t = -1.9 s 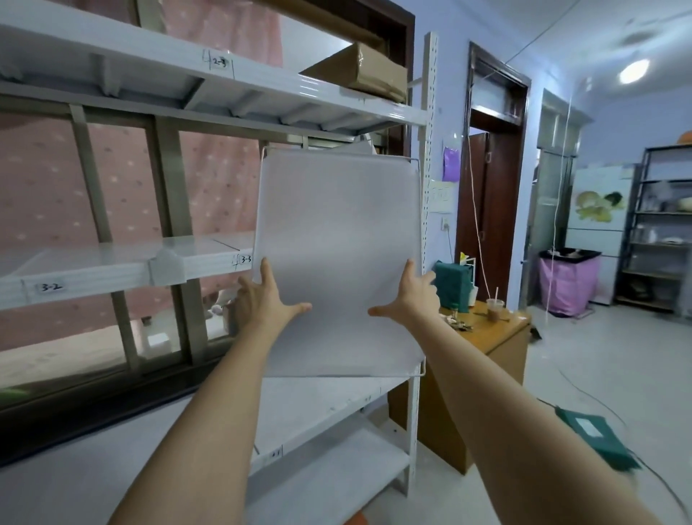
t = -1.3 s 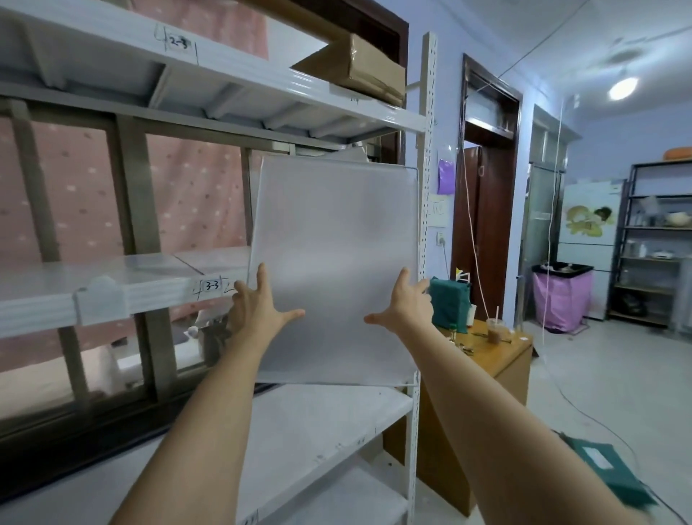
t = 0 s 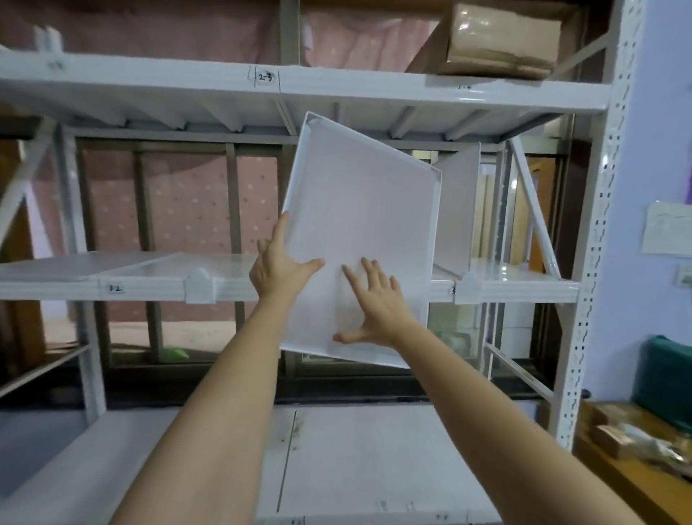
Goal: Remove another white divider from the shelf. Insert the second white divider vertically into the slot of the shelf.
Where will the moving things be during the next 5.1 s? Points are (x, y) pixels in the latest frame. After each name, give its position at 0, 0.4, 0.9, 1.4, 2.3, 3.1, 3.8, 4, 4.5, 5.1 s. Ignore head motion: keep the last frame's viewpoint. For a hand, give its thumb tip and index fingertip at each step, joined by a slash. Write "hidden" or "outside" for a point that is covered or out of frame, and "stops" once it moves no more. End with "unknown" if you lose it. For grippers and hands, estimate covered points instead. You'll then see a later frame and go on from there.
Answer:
white translucent divider panel: (362, 247) (377, 233) (390, 213) (450, 173) (411, 223) (361, 195) (355, 206) stops
left hand: (324, 256)/(283, 213) (335, 240)/(301, 192) (350, 208)/(347, 164) (471, 156)/(439, 115) (431, 181)/(414, 120) (372, 158)/(370, 116) (362, 173)/(356, 142) (357, 167)/(353, 140) stops
right hand: (333, 336)/(347, 261) (347, 341)/(341, 273) (376, 315)/(360, 253) (406, 273)/(424, 182) (400, 256)/(410, 181) (344, 199)/(358, 154) (340, 233)/(349, 189) stops

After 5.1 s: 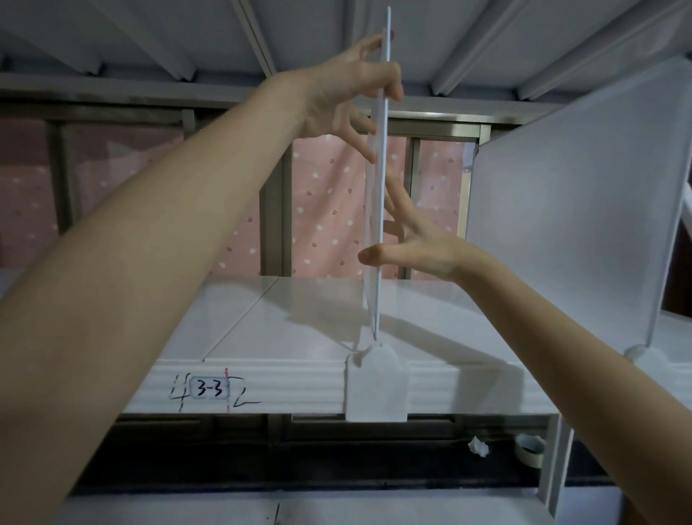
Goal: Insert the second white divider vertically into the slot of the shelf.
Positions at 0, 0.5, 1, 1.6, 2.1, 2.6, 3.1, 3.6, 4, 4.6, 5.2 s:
left hand: (400, 104)/(392, 52) (410, 103)/(402, 51) (415, 90)/(398, 49) (412, 72)/(406, 51) (413, 58)/(407, 46) (416, 70)/(405, 52) (431, 71)/(401, 45) (427, 89)/(401, 49) (421, 89)/(398, 43) (402, 446)/(388, 342) (357, 420)/(345, 350)
right hand: (353, 254)/(367, 159) (358, 254)/(377, 157) (358, 262)/(367, 163) (358, 267)/(369, 161) (363, 262)/(369, 165) (356, 266)/(372, 159) (357, 274)/(372, 170) (358, 294)/(377, 180) (354, 293)/(380, 188) (406, 441)/(393, 360) (392, 419)/(396, 342)

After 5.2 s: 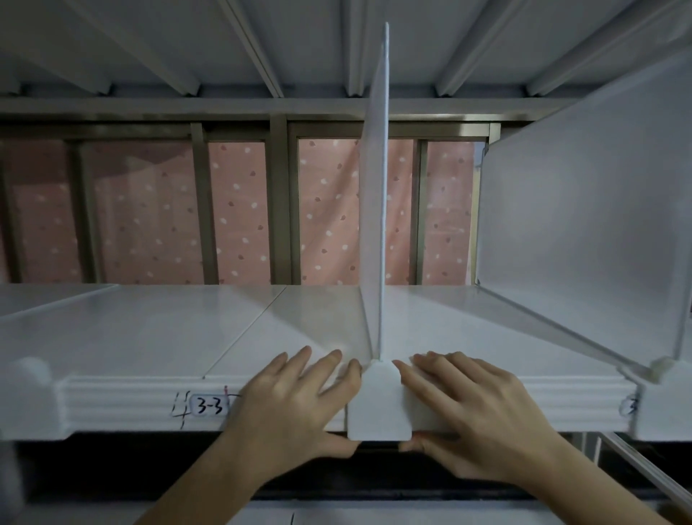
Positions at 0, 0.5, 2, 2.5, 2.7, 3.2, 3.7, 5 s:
white translucent divider panel: (376, 206) (368, 205) (296, 208) (293, 202) (301, 199) (297, 213) stops
white plastic divider slot clip: (378, 404) (367, 402) (241, 401) (217, 402) (220, 400) (214, 398) stops
left hand: (361, 438)/(348, 364) (339, 429)/(340, 364) (210, 447)/(221, 383) (192, 459)/(210, 380) (204, 447)/(210, 382) (220, 429)/(208, 353) (143, 446)/(155, 368) unknown
right hand: (398, 438)/(400, 356) (382, 427)/(390, 358) (245, 419)/(271, 358) (218, 416)/(241, 357) (218, 420)/(244, 358) (232, 452)/(247, 369) (125, 449)/(174, 330) unknown

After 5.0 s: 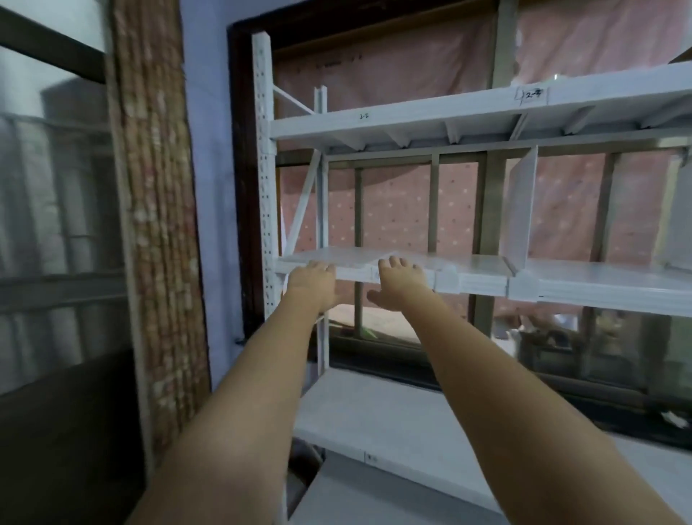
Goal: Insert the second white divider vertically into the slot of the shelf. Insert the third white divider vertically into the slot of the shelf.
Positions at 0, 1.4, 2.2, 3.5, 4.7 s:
white translucent divider panel: (341, 257) (341, 257) (352, 262) (345, 224) (411, 214)
left hand: (343, 289)/(332, 265) (250, 298)/(242, 276) (296, 252)/(291, 246) (305, 210)/(296, 201) (356, 182)/(362, 146)
right hand: (368, 290)/(383, 257) (275, 290)/(286, 272) (305, 268)/(326, 256) (316, 235)/(331, 235) (347, 247)/(363, 216)

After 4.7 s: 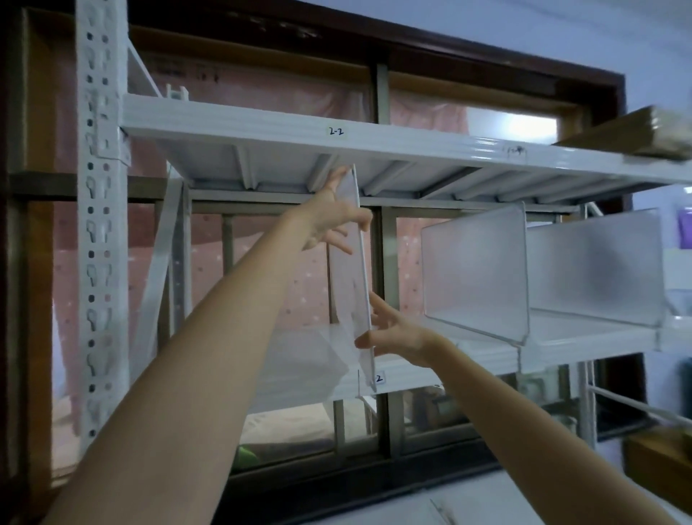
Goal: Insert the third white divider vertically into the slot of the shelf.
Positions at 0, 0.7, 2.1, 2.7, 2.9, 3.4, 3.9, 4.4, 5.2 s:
white translucent divider panel: (351, 276) (423, 256) (431, 259) (429, 262) (430, 263) (430, 264) (434, 268) stops
left hand: (368, 230)/(357, 173) (463, 216)/(437, 154) (465, 228)/(443, 189) (450, 227)/(439, 196) (447, 227)/(442, 199) (453, 225)/(443, 197) (459, 235)/(444, 202) (451, 235)/(440, 200) (461, 236)/(445, 199)
right hand: (353, 347)/(347, 286) (440, 325)/(423, 269) (446, 309)/(433, 268) (444, 311)/(431, 267) (440, 311)/(431, 267) (441, 314)/(435, 267) (449, 329)/(434, 276) stops

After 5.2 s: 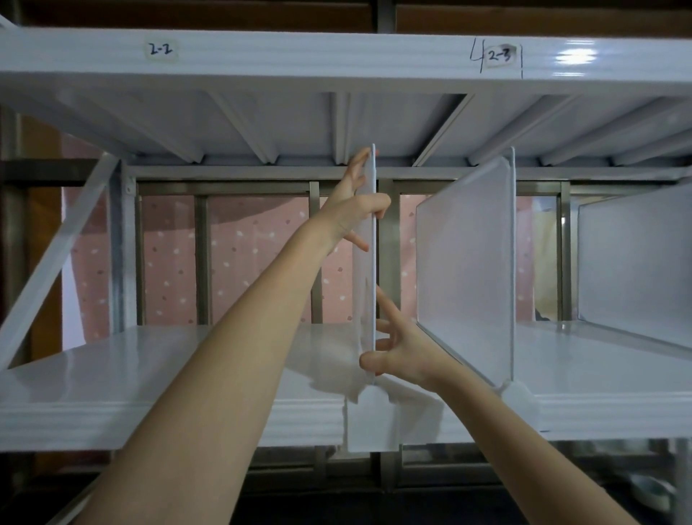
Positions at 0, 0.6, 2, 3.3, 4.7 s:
white translucent divider panel: (365, 265) (367, 266) (362, 259) (322, 260) (201, 273)
white plastic divider slot clip: (372, 420) (372, 420) (365, 418) (323, 417) (184, 418)
left hand: (382, 209)/(375, 152) (388, 214)/(370, 162) (347, 473)/(335, 408) (313, 449)/(313, 378) (180, 460)/(181, 392)
right hand: (355, 359)/(359, 279) (353, 367)/(363, 294) (380, 457)/(375, 378) (337, 450)/(351, 384) (200, 454)/(217, 394)

